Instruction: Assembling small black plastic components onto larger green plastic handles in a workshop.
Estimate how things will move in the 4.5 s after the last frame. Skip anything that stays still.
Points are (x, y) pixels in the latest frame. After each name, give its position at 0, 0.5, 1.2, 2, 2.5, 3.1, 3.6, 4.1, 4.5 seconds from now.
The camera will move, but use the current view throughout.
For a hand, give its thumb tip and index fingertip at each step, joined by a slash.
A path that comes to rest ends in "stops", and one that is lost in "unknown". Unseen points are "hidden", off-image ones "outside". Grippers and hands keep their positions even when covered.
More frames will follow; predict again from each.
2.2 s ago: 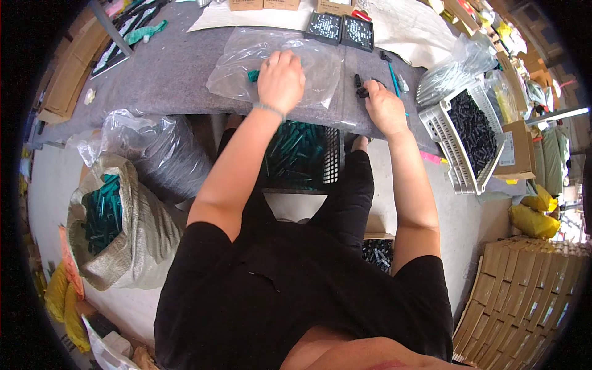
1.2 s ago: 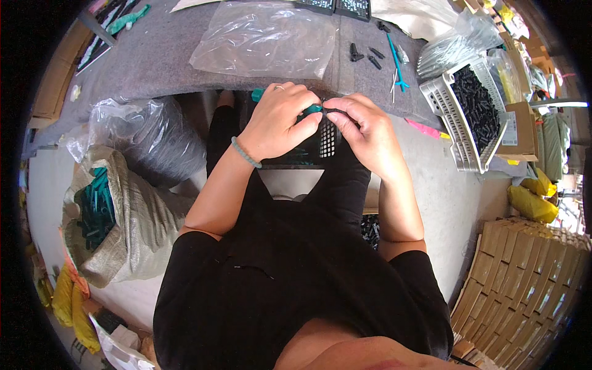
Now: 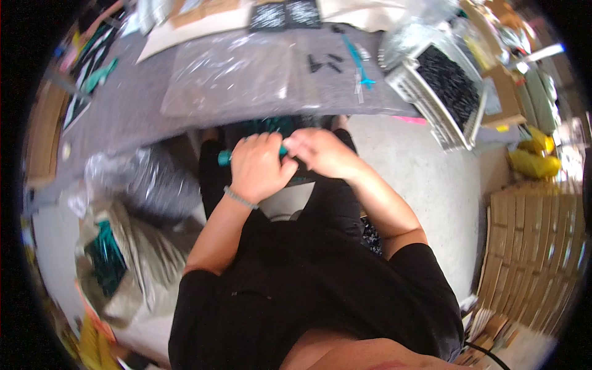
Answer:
bunch of green plastic handles: hidden hidden hidden (119, 233) (101, 243) (212, 74) (253, 59) hidden hidden
green plastic handle: hidden hidden hidden hidden hidden hidden hidden (265, 100) (274, 128)
handful of black plastic components: hidden (455, 88) (450, 76) (333, 48) (335, 53) (332, 50) (338, 56) (346, 63) (346, 63)
small black plastic component: hidden hidden hidden hidden hidden hidden (327, 56) (309, 96) (311, 130)
left hand: (286, 157)/(275, 151) (280, 155)/(274, 131) (134, 204)/(129, 201) (133, 231)/(114, 222) (111, 248)/(100, 237) (215, 95)/(225, 77) (274, 69)/(266, 52) (274, 109)/(272, 91) (258, 149)/(251, 95)
right hand: (285, 146)/(297, 153) (442, 87)/(456, 85) (443, 81)/(444, 72) (338, 52)/(333, 41) (340, 54)/(338, 42) (333, 56)/(336, 47) (318, 58)/(322, 49) (311, 101)/(302, 93) (297, 135)/(293, 125)

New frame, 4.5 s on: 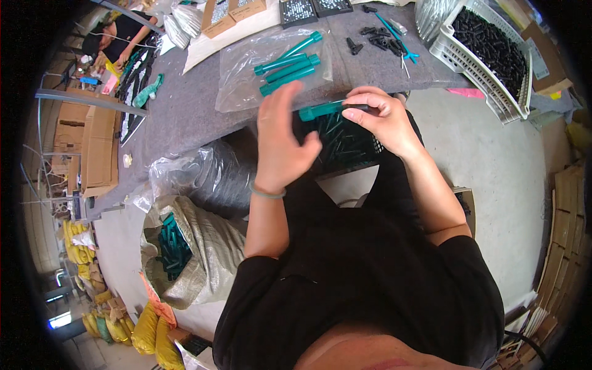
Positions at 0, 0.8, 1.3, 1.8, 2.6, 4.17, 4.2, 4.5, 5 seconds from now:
green plastic handle: (324, 110) (318, 129) (310, 135) (316, 152) hidden hidden hidden hidden hidden
green plastic handle: (288, 80) (288, 80) (288, 80) (288, 80) (288, 80) (295, 122) (294, 123) (295, 125) (300, 131)
small black plastic component: (361, 107) (354, 126) (344, 128) (345, 141) hidden hidden hidden hidden hidden
small black plastic component: hidden hidden hidden (356, 48) (355, 50) (328, 122) (328, 124) (330, 119) hidden
left hand: (311, 131)/(294, 82) (343, 136)/(340, 119) (339, 135)/(330, 132) (340, 150)/(331, 147) (300, 84)/(293, 77) (322, 129)/(317, 125) (322, 129)/(318, 125) (324, 128)/(318, 123) (333, 131)/(321, 127)
right hand: (347, 114)/(342, 105) (361, 131)/(350, 120) (350, 139)/(348, 127) (344, 146)/(355, 144) (355, 56)/(353, 47) (337, 131)/(329, 117) (336, 132)/(329, 117) (335, 126)/(332, 114) (333, 121)/(340, 122)

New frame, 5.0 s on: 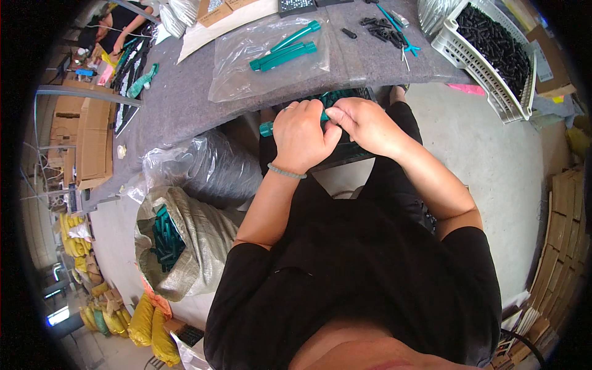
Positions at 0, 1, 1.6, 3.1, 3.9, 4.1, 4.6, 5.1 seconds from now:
green plastic handle: (289, 57) (291, 54) (330, 97) (315, 108) (316, 132) (319, 132) hidden hidden
small black plastic component: (349, 33) (348, 51) (354, 62) (350, 104) hidden hidden hidden hidden
left hand: (329, 124)/(317, 120) (296, 64)/(291, 56) (316, 103)/(317, 96) (337, 116)/(333, 108) (344, 138)/(330, 132) (341, 131)/(331, 123) (329, 122)/(327, 105) (312, 137)/(313, 123)
right hand: (329, 114)/(337, 115) (351, 52)/(348, 45) (362, 63)/(358, 63) (352, 115)/(352, 104) (344, 126)/(356, 131) (347, 124)/(364, 128) (412, 65)/(419, 65) (400, 33)/(398, 39)

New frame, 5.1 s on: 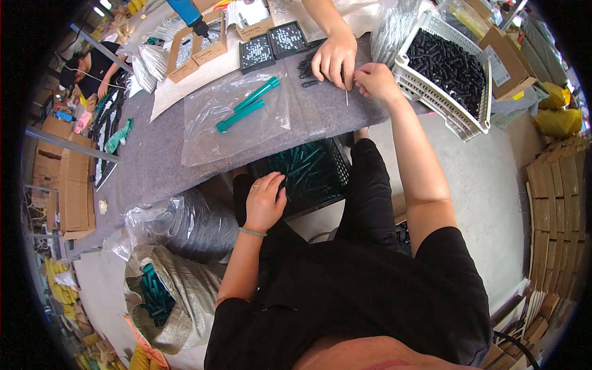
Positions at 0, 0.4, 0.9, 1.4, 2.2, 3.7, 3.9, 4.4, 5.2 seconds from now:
green plastic handle: (240, 116) (240, 116) (242, 114) (262, 159) (267, 175) (282, 177) hidden hidden hidden
green plastic handle: (257, 95) (257, 95) (257, 95) (257, 95) (257, 95) (257, 95) (257, 95) (285, 110) (293, 168)
small black plastic component: hidden hidden (308, 74) (287, 140) (296, 170) hidden hidden hidden hidden
small black plastic component: hidden hidden hidden hidden hidden hidden (335, 78) (332, 106) (320, 145)
left hand: (282, 190)/(282, 177) (273, 191)/(274, 180) (251, 114)/(248, 109) (278, 157)/(279, 142) (293, 176)/(286, 171) (300, 182)/(293, 174) (298, 139)/(300, 128) (292, 119)/(283, 106) (307, 172)/(307, 159)
right hand: (355, 76)/(354, 81) (358, 78)/(358, 83) (313, 84)/(313, 77) (296, 142)/(285, 137) (307, 175)/(302, 166) (314, 131)/(317, 129) (341, 83)/(335, 77) (337, 105)/(328, 102) (325, 151)/(316, 139)

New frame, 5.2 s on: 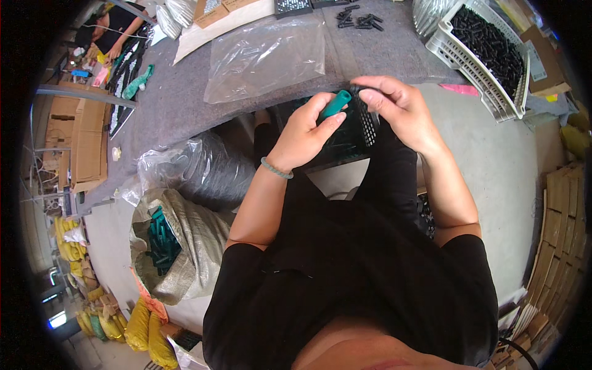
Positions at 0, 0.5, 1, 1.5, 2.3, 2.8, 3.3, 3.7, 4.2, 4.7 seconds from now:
green plastic handle: (327, 111) (318, 116) (320, 123) (329, 156) hidden hidden hidden hidden hidden hidden
bunch of green plastic handles: hidden hidden hidden hidden hidden hidden (154, 268) (144, 226) (282, 29) hidden
small black plastic component: (359, 90) (353, 118) (344, 114) hidden hidden hidden hidden hidden hidden hidden
handful of black plastic components: hidden hidden hidden hidden (470, 27) (486, 33) (424, 12) (370, 26) (371, 22) (381, 28)
left hand: (341, 117)/(341, 104) (346, 126)/(339, 119) (340, 128)/(330, 125) (343, 153)/(335, 149) (209, 186)/(202, 180) (178, 251)/(163, 261) (155, 263)/(150, 270) (158, 232)/(138, 224) (284, 50)/(292, 24) (290, 62)/(291, 48)
right hand: (364, 96)/(355, 83) (362, 125)/(357, 112) (349, 121)/(353, 113) (348, 145)/(359, 146) (465, 33)/(467, 27) (490, 21)/(488, 21) (420, 4)/outside (373, 39)/(370, 29) (369, 34)/(365, 26) (354, 33)/(356, 25)

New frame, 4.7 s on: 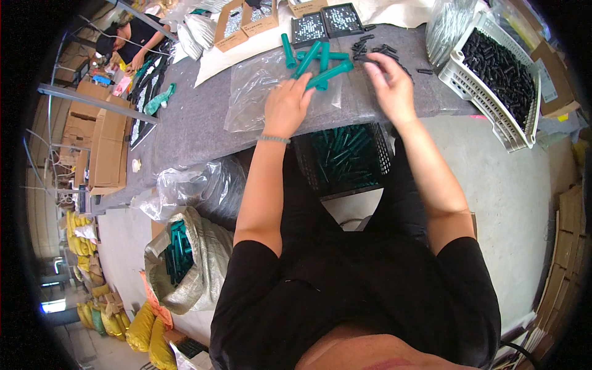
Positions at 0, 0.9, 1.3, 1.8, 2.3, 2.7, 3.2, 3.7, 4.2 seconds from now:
green plastic handle: (327, 76) (332, 146) (334, 149) (323, 154) (320, 155) (320, 169) (332, 157) hidden hidden
green plastic handle: (324, 61) (324, 61) (324, 61) (324, 61) (324, 61) (324, 61) (324, 61) (318, 63) (341, 103)
small black plastic component: (368, 59) (369, 137) (365, 143) (360, 157) (355, 160) hidden hidden hidden hidden
small black plastic component: hidden hidden hidden hidden hidden hidden (403, 79) (399, 65) (393, 72)
left hand: (307, 93)/(308, 79) (347, 150)/(347, 134) (349, 154)/(348, 139) (351, 164)/(348, 149) (347, 165)/(341, 157) (344, 171)/(335, 168) (349, 164)/(342, 151) (323, 63)/(315, 58) (357, 103)/(348, 88)
right hand: (368, 66)/(369, 57) (366, 144)/(362, 134) (367, 151)/(362, 132) (364, 164)/(359, 150) (356, 170)/(356, 158) (348, 170)/(359, 171) (370, 120)/(377, 113) (405, 75)/(407, 72) (395, 80)/(395, 70)

